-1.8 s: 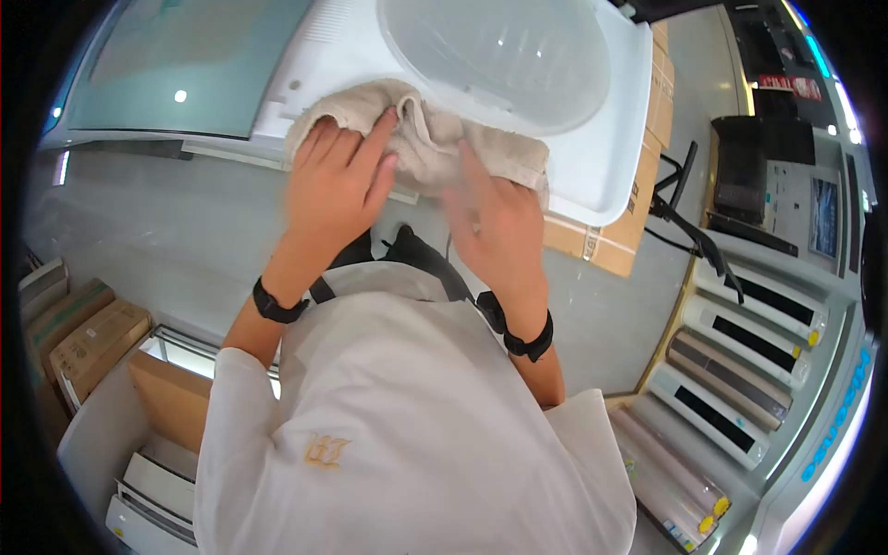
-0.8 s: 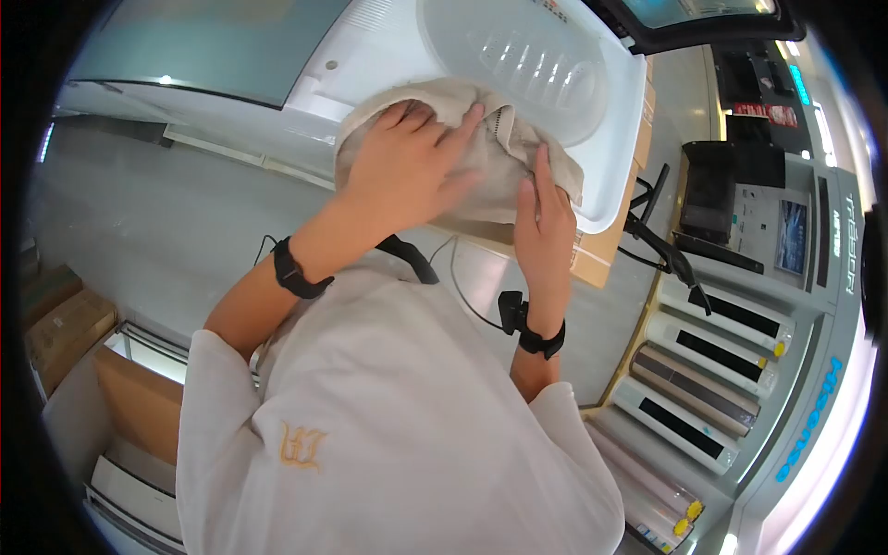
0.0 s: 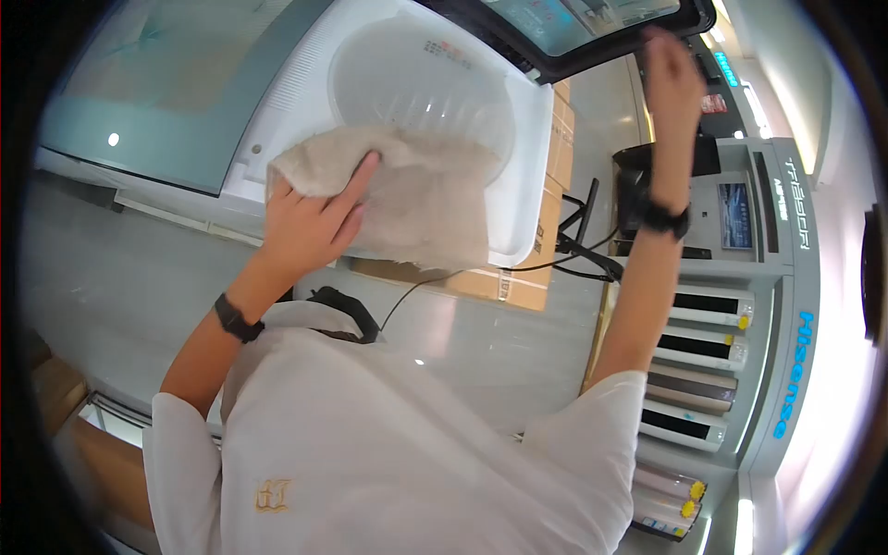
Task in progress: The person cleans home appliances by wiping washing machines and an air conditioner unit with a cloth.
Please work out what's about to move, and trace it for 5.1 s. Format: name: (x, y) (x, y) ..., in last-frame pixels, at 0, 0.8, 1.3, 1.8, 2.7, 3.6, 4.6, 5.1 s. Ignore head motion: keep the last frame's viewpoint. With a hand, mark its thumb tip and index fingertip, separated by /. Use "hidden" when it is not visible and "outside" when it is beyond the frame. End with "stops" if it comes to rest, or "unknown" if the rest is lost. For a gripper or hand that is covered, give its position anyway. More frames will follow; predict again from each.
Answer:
beige cleaning cloth: (395, 191) (320, 327) (402, 386) (349, 441) (311, 411) (391, 231) (400, 184) (397, 180)
gray-blue glass spin-tub lid of the washing machine: (583, 25) (574, 3) (610, 67) (620, 94) (390, 149) (419, 148) stops
left hand: (358, 205)/(373, 152) (341, 421)/(344, 415) (424, 544)/(405, 542) (378, 490)/(405, 504) (342, 455)/(372, 463) (361, 219)/(403, 159) (352, 175)/(383, 126) (365, 166)/(377, 121)
right hand: (655, 42)/(651, 32) outside outside (694, 64)/(703, 47) (452, 260)/(464, 241) (339, 310)/(379, 272) (469, 163)/(505, 124) (429, 189)/(467, 157)

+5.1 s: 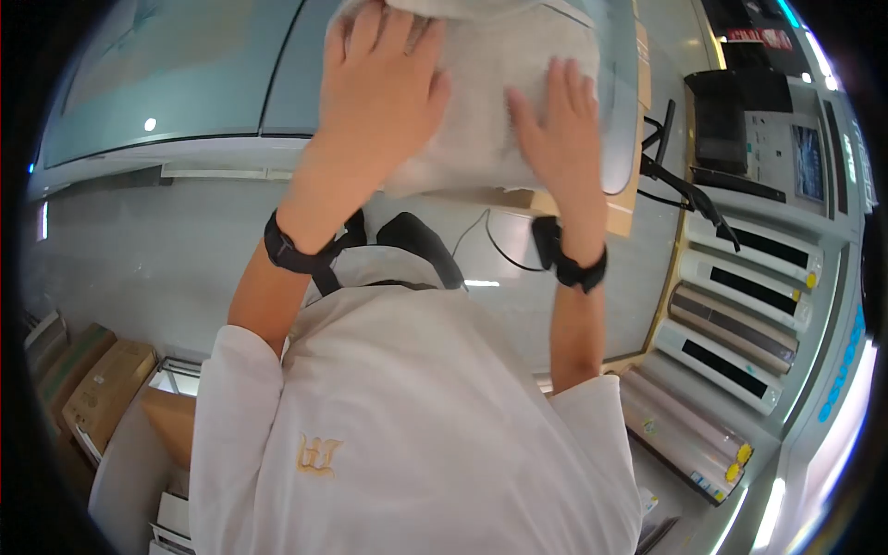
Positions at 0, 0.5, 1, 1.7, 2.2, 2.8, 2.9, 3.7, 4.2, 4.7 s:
beige cleaning cloth: (479, 90) (453, 83) (445, 89) (456, 53) (468, 89) (529, 60) (550, 31) (545, 8) (551, 33) (558, 72)
left hand: (439, 76)/(447, 23) (404, 132)/(418, 71) (394, 146)/(407, 85) (392, 52)/(395, 17) (408, 98)/(432, 25) (492, 73)/(493, 26) (519, 26)/(520, 3) outside (550, 5)/outside (520, 69)/(546, 39)
right hand: (518, 100)/(557, 64) (514, 164)/(542, 104) (467, 137)/(450, 81) (477, 46)/(472, 27) (549, 110)/(528, 71) (604, 94)/(589, 56) (611, 43)/(597, 16) (594, 24)/outside (618, 43)/(599, 15) (629, 126)/(607, 94)

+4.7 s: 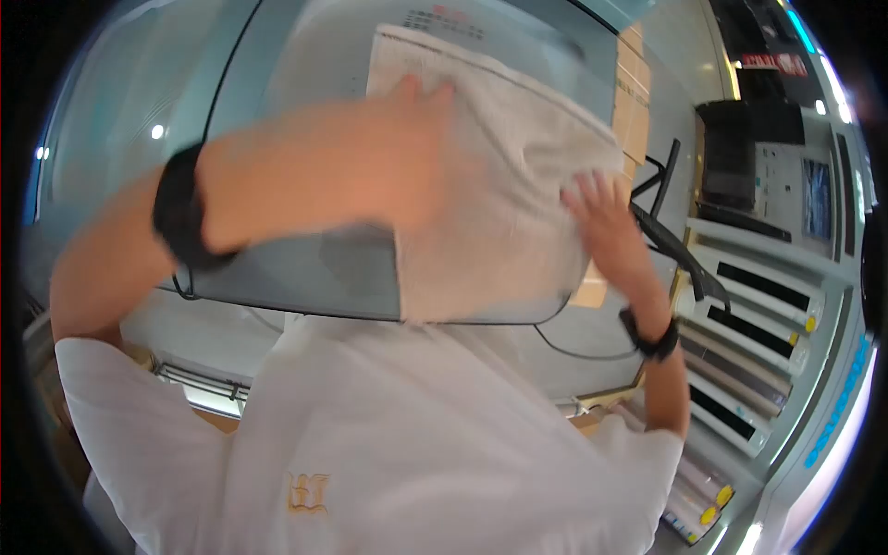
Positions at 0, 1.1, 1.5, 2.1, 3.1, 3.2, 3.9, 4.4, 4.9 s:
beige cleaning cloth: (493, 180) (385, 123) (349, 106) (282, 208) (465, 220) (462, 218) (296, 220) (188, 232) (127, 233)
left hand: (431, 200)/(472, 149) (313, 99)/(311, 59) (292, 97)/(271, 85) (254, 247)/(254, 197) (460, 310)/(497, 260) (454, 313)/(482, 262) (287, 297)/(279, 255) (167, 276)/(144, 240) (127, 255)/(106, 232)
right hand: (583, 228)/(559, 192) (451, 123)/(407, 90) (377, 105)/(324, 79) (370, 208)/(315, 186) (508, 294)/(528, 255) (488, 308)/(509, 266) (319, 318)/(304, 260) (320, 294)/(266, 249) (180, 257)/(137, 240)

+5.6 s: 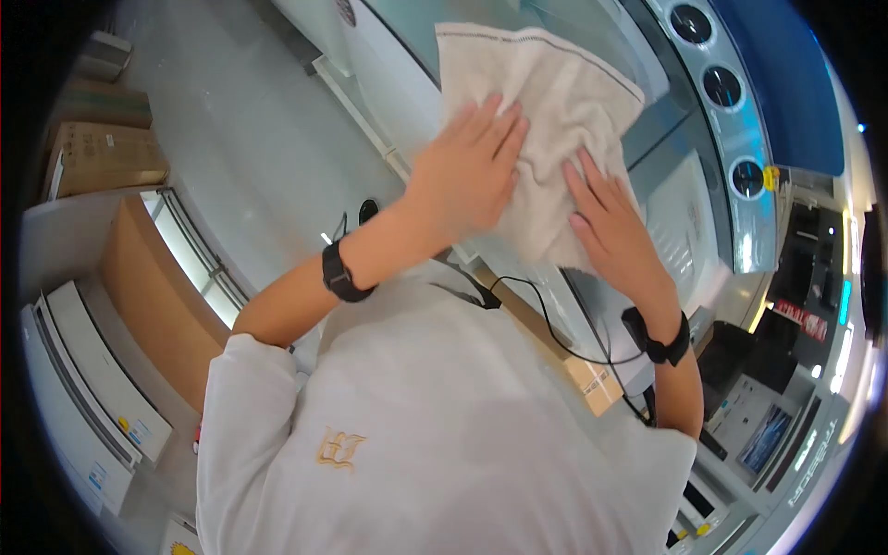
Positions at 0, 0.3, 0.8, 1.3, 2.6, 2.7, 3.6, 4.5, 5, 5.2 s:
beige cleaning cloth: (541, 139) (533, 89) (423, 53) (459, 81) (540, 51) (540, 68) hidden (509, 58) (569, 74) (578, 87)
left hand: (514, 165)/(525, 118) (508, 73)/(514, 43) outside (400, 34)/(413, 2) (498, 21)/outside (495, 31)/(519, 10) unknown
right hand: (578, 212)/(567, 164) (565, 136)/(550, 99) (438, 49)/(415, 18) (522, 86)/(506, 51) (581, 60)/(569, 34) (610, 97)/(592, 67) unknown

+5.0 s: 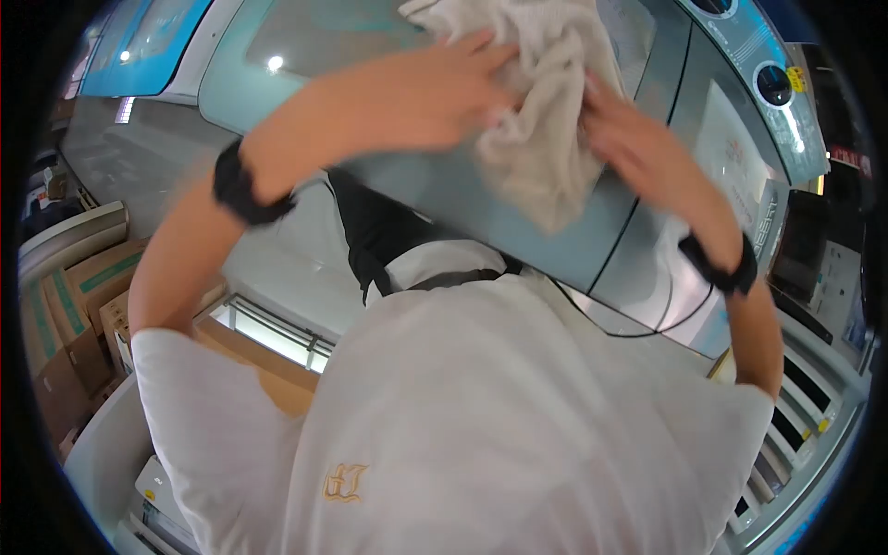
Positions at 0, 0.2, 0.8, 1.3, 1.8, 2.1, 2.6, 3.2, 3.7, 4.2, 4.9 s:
beige cleaning cloth: (538, 97) (556, 101) (502, 54) (422, 9) (184, 296) (219, 428) (214, 423) (154, 389) (177, 462) (203, 467) (187, 489)
left hand: (483, 114)/(508, 97) (477, 61)/(505, 45) (415, 67)/(455, 49) (382, 66)/(409, 39) (232, 340)/(215, 306) (242, 426)/(229, 407) (217, 433)/(215, 424) (155, 406)/(161, 396) (188, 442)/(188, 434) (216, 453)/(210, 449) (191, 510)/(188, 512)
right hand: (603, 137)/(572, 105) (651, 123)/(626, 93) (590, 113)/(558, 82) (501, 55)/(481, 34) (199, 305)/(194, 306) (210, 430)/(208, 428) (195, 415)/(201, 413) (160, 399)/(162, 396) (166, 480)/(169, 487) (191, 482)/(193, 484) (178, 474)/(180, 478)

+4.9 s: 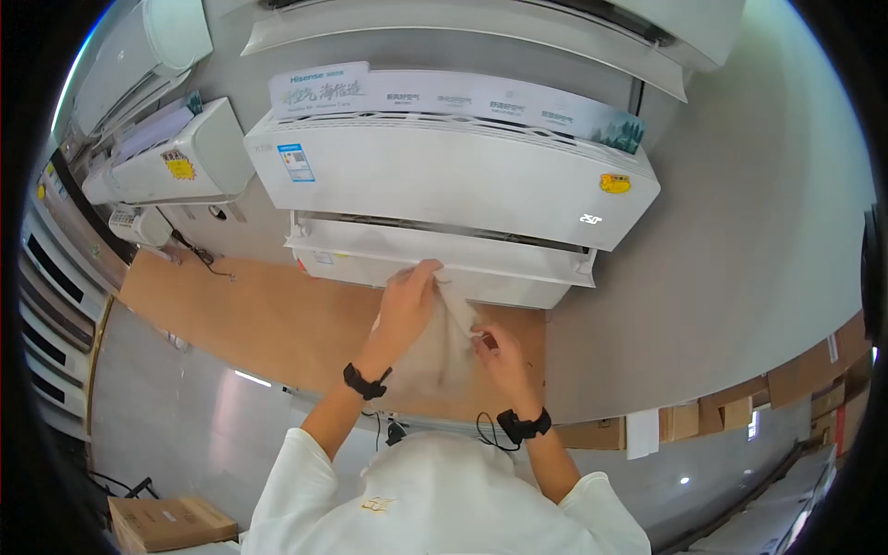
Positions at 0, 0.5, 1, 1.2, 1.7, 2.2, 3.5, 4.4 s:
beige cleaning cloth: (437, 340) (436, 329) (415, 274) (417, 210) (384, 188) (312, 185) (567, 205) (431, 150)
left hand: (425, 278)/(436, 264) (428, 253)/(440, 239) (384, 248)/(387, 225) (394, 216)/(385, 176) (365, 181)/(346, 147) (290, 176)/(278, 149) (541, 218)/(552, 185) (417, 166)/(388, 126)
right hand: (481, 340)/(479, 327) (450, 298)/(450, 295) (451, 268)/(464, 257) (436, 221)/(451, 205) (397, 189)/(396, 157) (354, 209)/(347, 191) (569, 213)/(594, 207) (445, 177)/(461, 160)

